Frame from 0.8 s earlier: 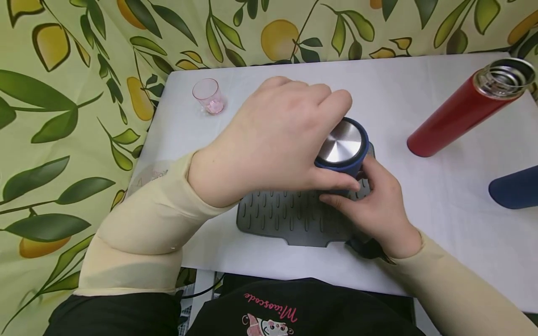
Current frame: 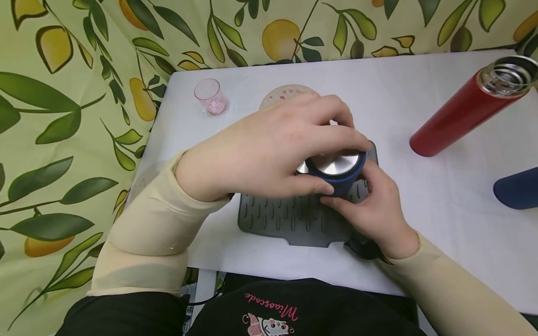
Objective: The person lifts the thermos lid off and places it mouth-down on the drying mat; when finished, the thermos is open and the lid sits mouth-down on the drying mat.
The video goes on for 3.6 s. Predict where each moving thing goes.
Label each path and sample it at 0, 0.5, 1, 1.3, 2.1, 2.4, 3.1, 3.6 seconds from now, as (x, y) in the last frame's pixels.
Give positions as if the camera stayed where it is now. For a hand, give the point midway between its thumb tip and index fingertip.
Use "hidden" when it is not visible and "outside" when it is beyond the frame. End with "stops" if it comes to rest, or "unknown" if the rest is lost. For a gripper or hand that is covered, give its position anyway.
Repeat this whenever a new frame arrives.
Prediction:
blue thermos lid with steel top: (335, 161) (334, 158) (326, 165) (329, 163) (336, 165) (333, 164) (339, 162) (322, 171)
left hand: (353, 169) (364, 170) (339, 170) (350, 171) (350, 168) (345, 172) (349, 173) (342, 185)

